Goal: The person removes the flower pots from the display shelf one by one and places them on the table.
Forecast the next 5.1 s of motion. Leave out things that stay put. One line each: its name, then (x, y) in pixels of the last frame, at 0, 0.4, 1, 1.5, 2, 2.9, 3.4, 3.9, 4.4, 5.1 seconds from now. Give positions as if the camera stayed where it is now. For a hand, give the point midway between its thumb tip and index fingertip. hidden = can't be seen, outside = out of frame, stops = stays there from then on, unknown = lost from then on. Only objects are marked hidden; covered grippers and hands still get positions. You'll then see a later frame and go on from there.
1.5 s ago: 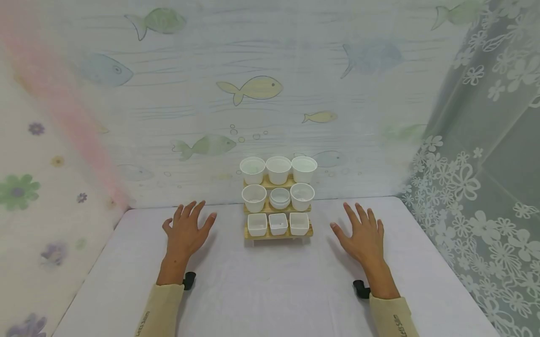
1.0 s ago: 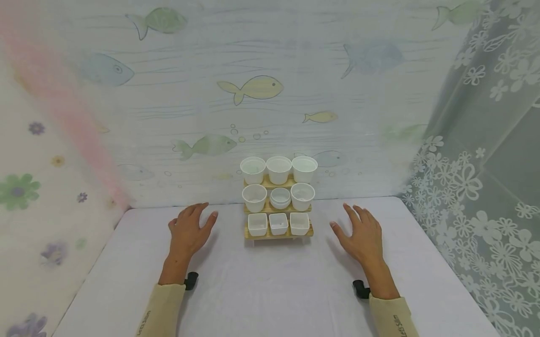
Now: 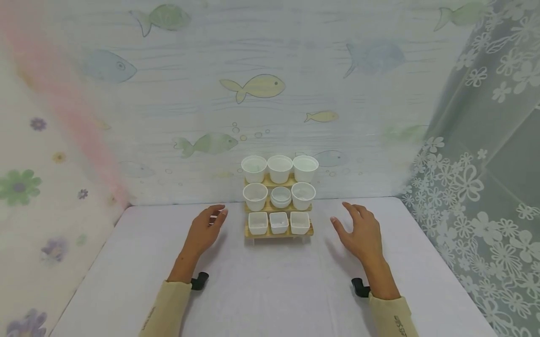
left hand: (224, 208) (230, 211) (240, 217) (245, 220) stops
right hand: (336, 211) (332, 206) (329, 194) (325, 180) (316, 170) (303, 165) (301, 166) (303, 164) (306, 162) (309, 160)

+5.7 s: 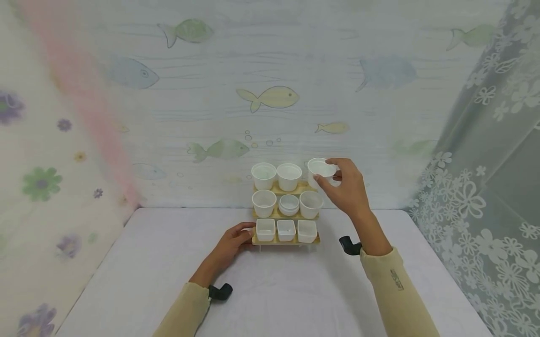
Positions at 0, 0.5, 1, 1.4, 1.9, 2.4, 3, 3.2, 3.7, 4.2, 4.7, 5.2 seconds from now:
round white flower pot: (321, 172) (316, 179) (312, 185) (302, 185) (300, 202) (294, 213) (285, 223) (279, 228) (273, 236) (267, 245) (259, 237) (257, 240)
left hand: (253, 228) (253, 229) (253, 229) (252, 220) (253, 228) (253, 228) (253, 228) (253, 228) (253, 227) (253, 228) (252, 217) (251, 217)
right hand: (319, 169) (314, 176) (310, 183) (300, 184) (297, 202) (291, 213) (283, 223) (276, 228) (270, 235) (263, 244) (255, 237) (253, 240)

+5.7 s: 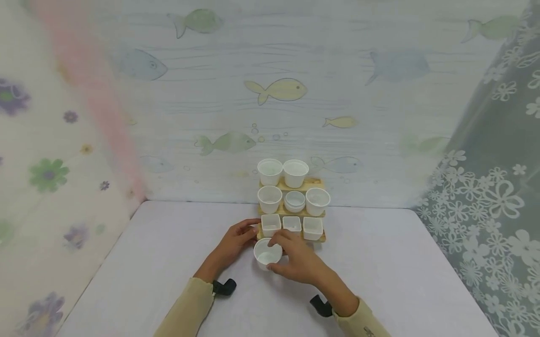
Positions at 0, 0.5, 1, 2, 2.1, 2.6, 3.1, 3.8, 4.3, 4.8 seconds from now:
right hand: (266, 257) (266, 261) (266, 258) (276, 239) (278, 236) (286, 213) (293, 194) (299, 181) (299, 173) (298, 172)

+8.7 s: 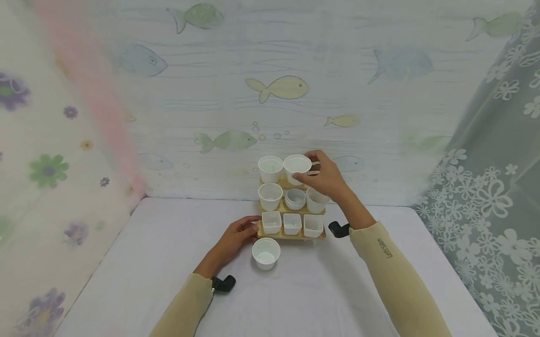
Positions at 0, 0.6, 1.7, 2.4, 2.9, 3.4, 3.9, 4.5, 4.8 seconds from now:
round white flower pot: (297, 168) (298, 169) (298, 175) (298, 183) (301, 193) (302, 200) (303, 208) (305, 218) (305, 224)
right hand: (297, 166) (298, 167) (298, 174) (297, 182) (301, 192) (302, 199) (303, 207) (304, 217) (304, 223)

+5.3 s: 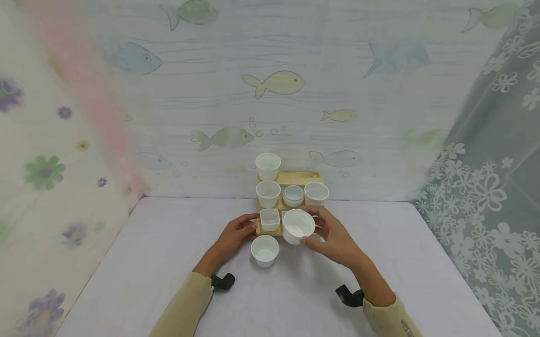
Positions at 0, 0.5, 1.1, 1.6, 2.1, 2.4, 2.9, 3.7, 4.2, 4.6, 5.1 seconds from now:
round white flower pot: (298, 227) (288, 220) (283, 214) (284, 211) (283, 215) (282, 217) (284, 228) (288, 242) (290, 246) (293, 251) (294, 254)
left hand: (256, 221) (254, 209) (254, 201) (255, 196) (254, 196) (254, 196) (254, 202) (254, 210) (254, 213) (255, 217) (256, 222)
right hand: (298, 225) (288, 218) (282, 212) (283, 210) (283, 214) (283, 217) (284, 228) (289, 241) (290, 244) (293, 249) (294, 253)

